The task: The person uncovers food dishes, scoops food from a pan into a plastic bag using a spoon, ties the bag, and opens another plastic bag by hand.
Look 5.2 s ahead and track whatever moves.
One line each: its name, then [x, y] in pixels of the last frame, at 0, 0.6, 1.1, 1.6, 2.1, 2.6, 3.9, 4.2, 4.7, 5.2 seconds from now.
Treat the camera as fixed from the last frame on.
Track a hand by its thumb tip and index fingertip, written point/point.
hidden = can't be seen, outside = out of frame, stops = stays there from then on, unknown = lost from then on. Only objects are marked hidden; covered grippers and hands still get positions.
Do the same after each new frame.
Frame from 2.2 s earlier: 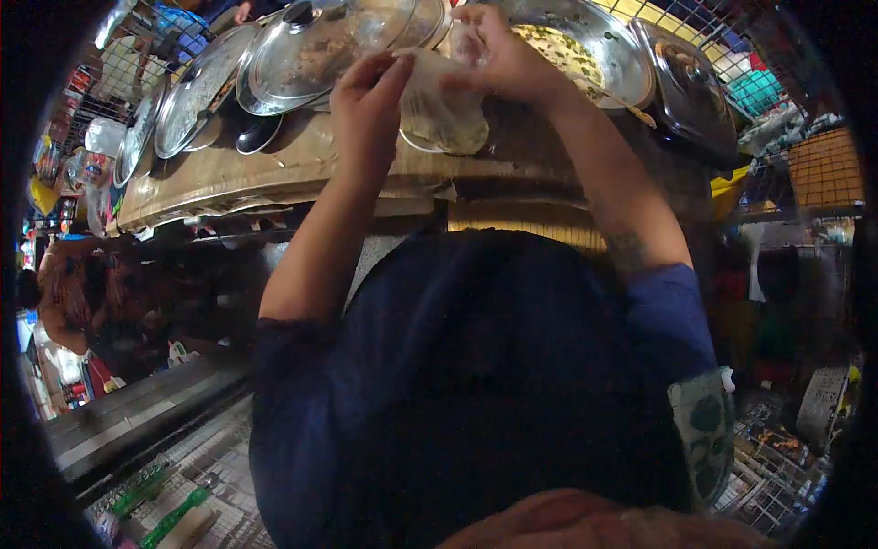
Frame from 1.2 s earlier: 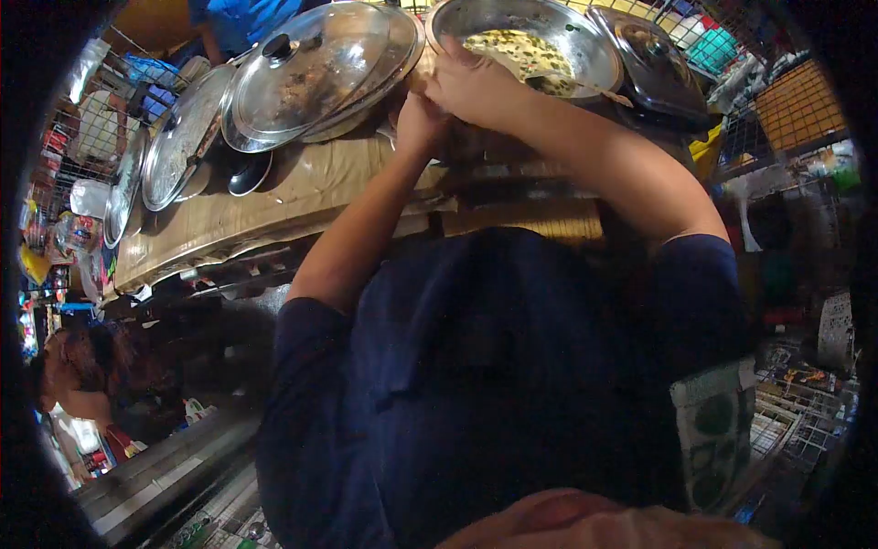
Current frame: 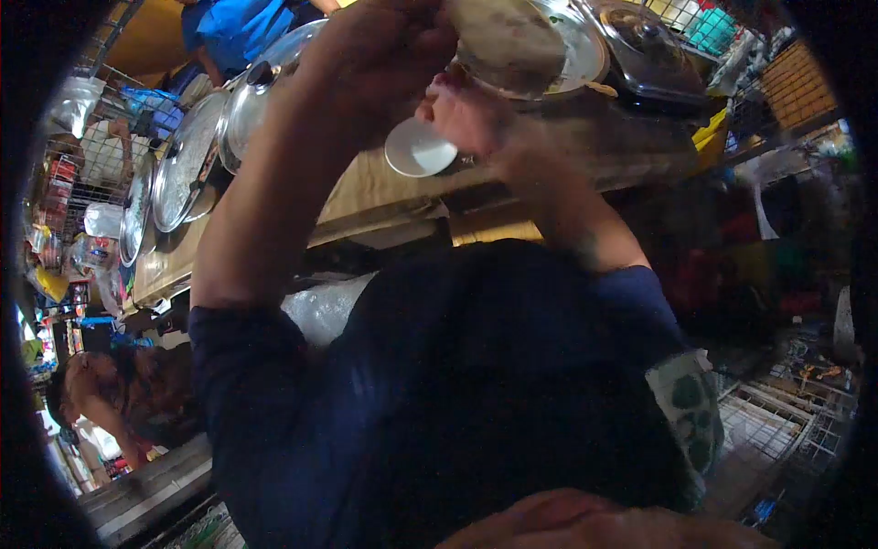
small clear bag of food: [508, 44] [451, 144] [437, 159] [430, 161] [427, 157] [419, 162] [419, 159] [417, 150] [350, 187] [336, 182]
left hand: outside [434, 116]/[425, 106] [422, 134]/[424, 111] [422, 127]/[421, 117] [414, 116]/[407, 113] [414, 116]/[408, 113] [415, 124]/[410, 103] [412, 114]/[403, 91] [327, 171]/[310, 181] [297, 172]/[287, 168]
right hand: [443, 76]/[432, 75] [441, 95]/[447, 84] [415, 121]/[399, 89] [422, 115]/[409, 83] [429, 102]/[424, 75] [423, 114]/[418, 89] [412, 111]/[381, 98] [405, 93]/[367, 91] [438, 167]/[415, 136] [318, 91]/[295, 65]

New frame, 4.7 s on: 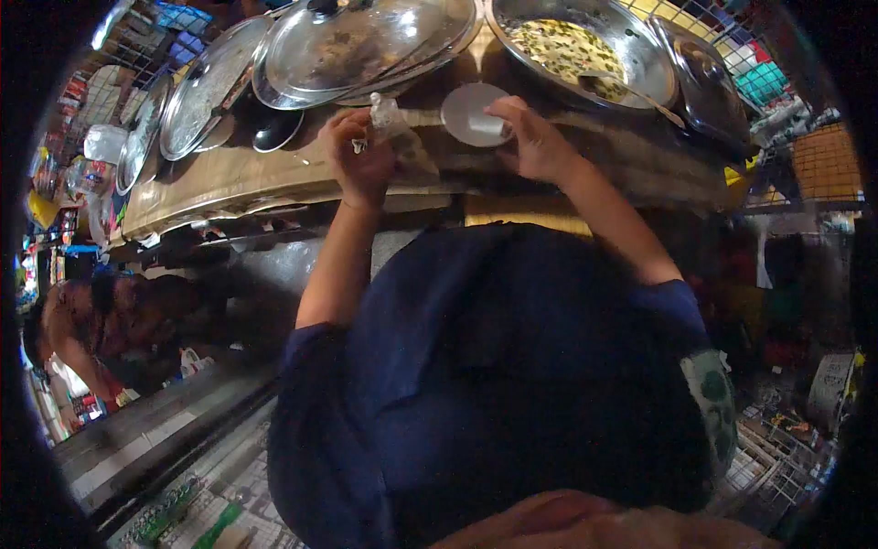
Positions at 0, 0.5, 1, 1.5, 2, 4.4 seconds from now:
small clear bag of food: [401, 143] [378, 134] [363, 137] stops
glass lid with black knob: [350, 41] [350, 41] [349, 35] [534, 5] [583, 43] [567, 27]
left hand: [386, 120]/[366, 126] [342, 114]/[331, 107] [294, 175]/[261, 169] [250, 200]/[219, 203] [294, 157]/[259, 151] [126, 203]/[124, 209]
right hand: [501, 143]/[492, 106] [414, 28]/outside [293, 8]/outside outside outside [105, 224]/[107, 222]

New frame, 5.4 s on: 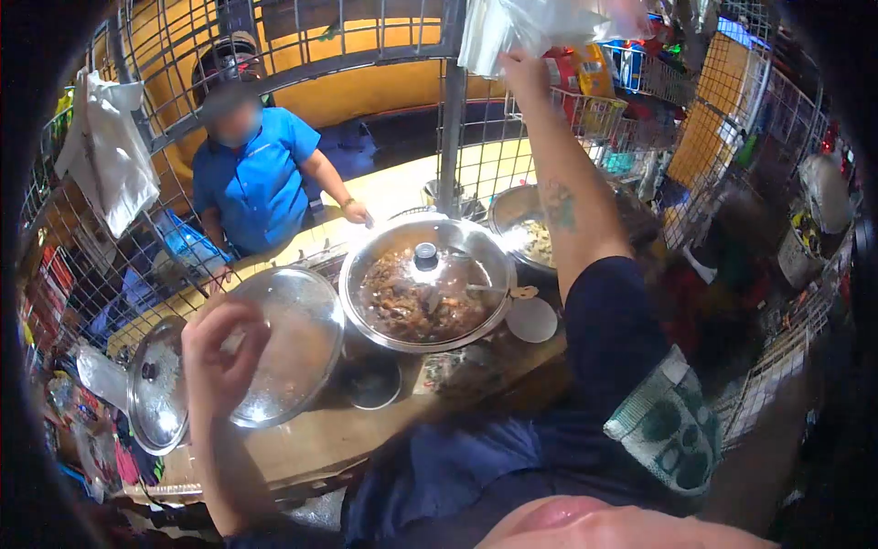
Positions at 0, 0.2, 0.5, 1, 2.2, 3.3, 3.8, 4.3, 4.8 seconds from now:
translucent white plastic carrier bag: hidden hidden hidden [531, 47] [560, 93] [366, 445] [339, 462] [332, 469] [321, 438]
left hand: [259, 323]/[251, 319] [393, 249]/[378, 249] [463, 156]/[462, 170] [528, 80]/[513, 63] [524, 85]/[533, 109] [328, 400]/[352, 406] [296, 425]/[314, 432] [317, 456]/[309, 451] [275, 451]/[266, 446]
right hand: [499, 51]/[513, 54] [503, 53]/[515, 52] [512, 76]/[528, 80] [519, 56]/[527, 59] [541, 125]/[552, 117] [373, 405]/[376, 401] [359, 447]/[339, 424] [320, 446]/[327, 445] [345, 399]/[347, 394]

